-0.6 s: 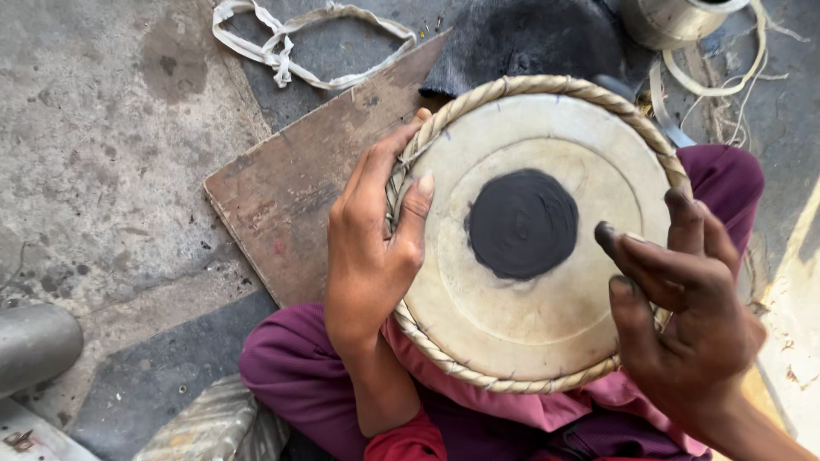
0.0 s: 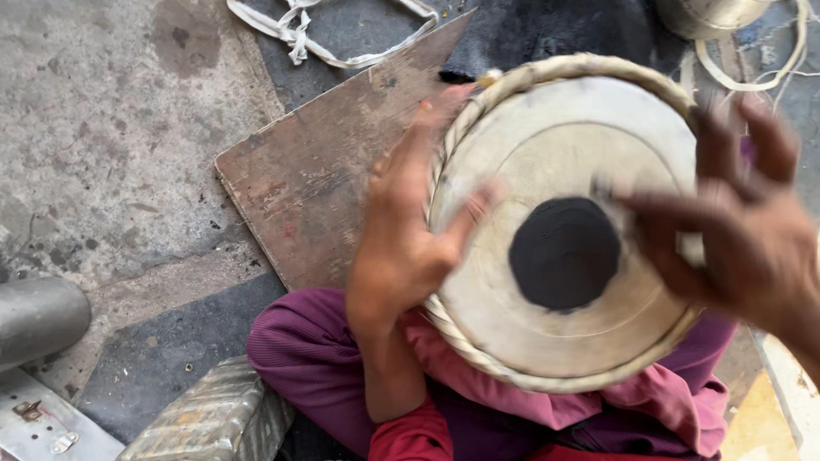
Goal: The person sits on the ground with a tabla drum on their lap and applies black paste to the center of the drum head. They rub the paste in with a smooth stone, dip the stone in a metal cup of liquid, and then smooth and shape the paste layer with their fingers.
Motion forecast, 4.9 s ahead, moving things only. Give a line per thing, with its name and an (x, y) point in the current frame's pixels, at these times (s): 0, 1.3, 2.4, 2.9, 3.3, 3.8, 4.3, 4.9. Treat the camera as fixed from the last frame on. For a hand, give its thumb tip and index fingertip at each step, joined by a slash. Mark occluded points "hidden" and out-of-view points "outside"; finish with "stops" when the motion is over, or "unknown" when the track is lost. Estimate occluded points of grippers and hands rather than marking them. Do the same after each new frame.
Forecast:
left hand: (463, 179)/(414, 100) (480, 161)/(440, 100) (478, 169)/(435, 119) (478, 171)/(440, 123) (476, 176)/(440, 120) (472, 174)/(434, 123) (477, 174)/(438, 125) (480, 174)/(443, 116)
right hand: (647, 224)/(633, 191) (607, 295)/(567, 270) (582, 268)/(558, 261) (600, 312)/(568, 301) (577, 260)/(556, 230) (565, 250)/(538, 217) (608, 263)/(572, 236) (588, 263)/(565, 231)

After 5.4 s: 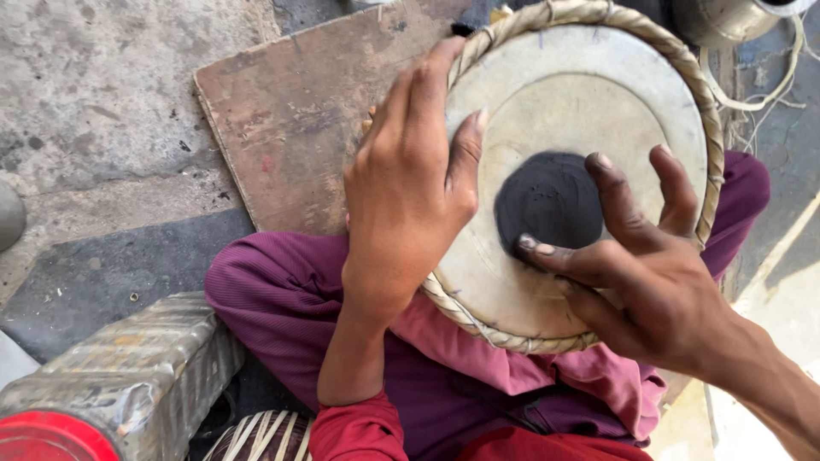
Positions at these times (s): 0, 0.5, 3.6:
tabla drum with black center: (568, 177) (566, 179) (569, 234)
left hand: (473, 117)/(449, 55) (477, 112)/(456, 45) (480, 278)/(428, 169)
right hand: (560, 286)/(540, 259) (595, 233)/(616, 194) unknown

